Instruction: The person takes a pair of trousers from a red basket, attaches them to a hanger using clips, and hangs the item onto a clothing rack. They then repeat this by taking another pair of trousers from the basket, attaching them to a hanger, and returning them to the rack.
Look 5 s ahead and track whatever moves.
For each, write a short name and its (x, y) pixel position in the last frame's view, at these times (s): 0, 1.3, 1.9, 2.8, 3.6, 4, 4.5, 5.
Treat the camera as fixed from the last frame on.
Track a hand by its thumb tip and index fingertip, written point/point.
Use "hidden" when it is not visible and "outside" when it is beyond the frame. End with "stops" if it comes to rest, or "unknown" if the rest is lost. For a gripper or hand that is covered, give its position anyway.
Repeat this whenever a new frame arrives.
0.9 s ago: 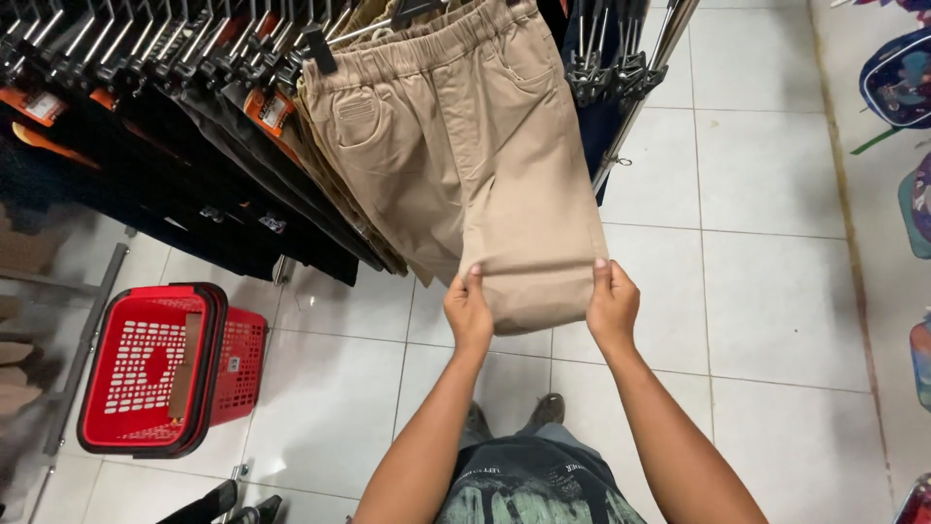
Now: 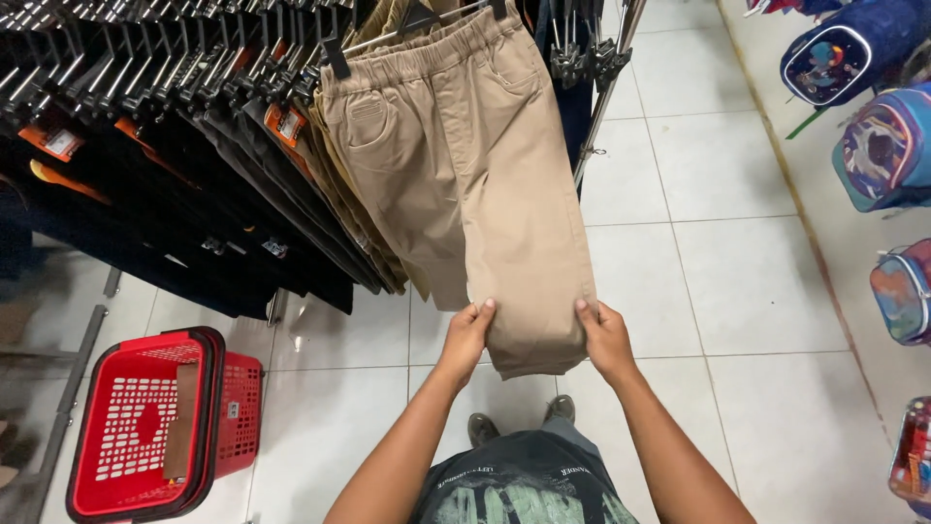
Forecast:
beige trousers on a clip hanger: (468, 189) (470, 183) (477, 179) (477, 156) (474, 160) (465, 145) (461, 145) (456, 138)
left hand: (489, 298)/(499, 302) (495, 286)/(502, 290) (492, 292)/(506, 276) (480, 249)/(489, 241) (484, 285)/(501, 295) (484, 266)/(499, 255) (489, 292)/(503, 302) (465, 242)/(473, 245)
right hand: (579, 301)/(567, 306) (585, 288)/(568, 307) (573, 336)/(569, 293) (611, 272)/(591, 245) (575, 290)/(565, 306) (579, 284)/(554, 286) (574, 297)/(565, 312) (563, 242)/(550, 252)

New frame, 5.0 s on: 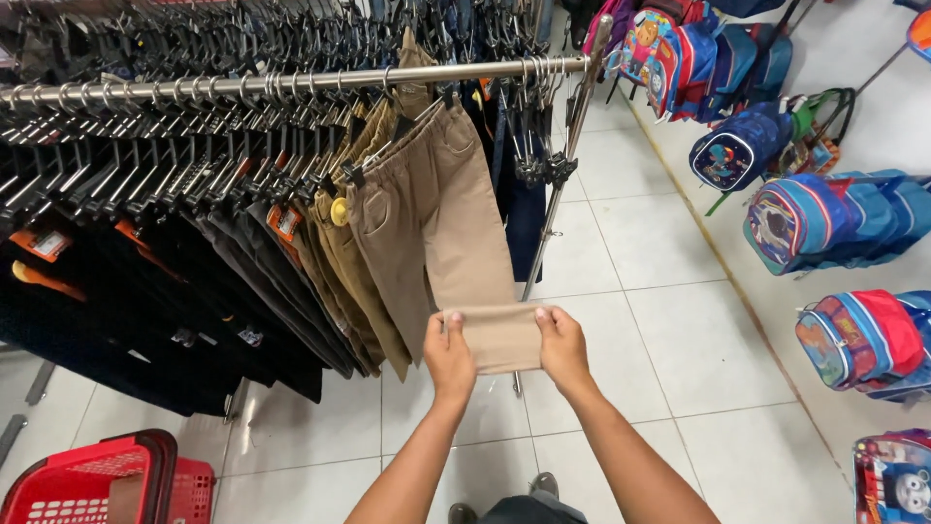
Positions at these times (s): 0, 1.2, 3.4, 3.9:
beige trousers on a clip hanger: (433, 226) (419, 237) (436, 253) hidden
left hand: (452, 318)/(459, 321) (396, 450)/(387, 455) outside outside
right hand: (539, 314)/(527, 324) (379, 162)/(411, 121) (454, 432)/(459, 425) (276, 490)/(278, 484)

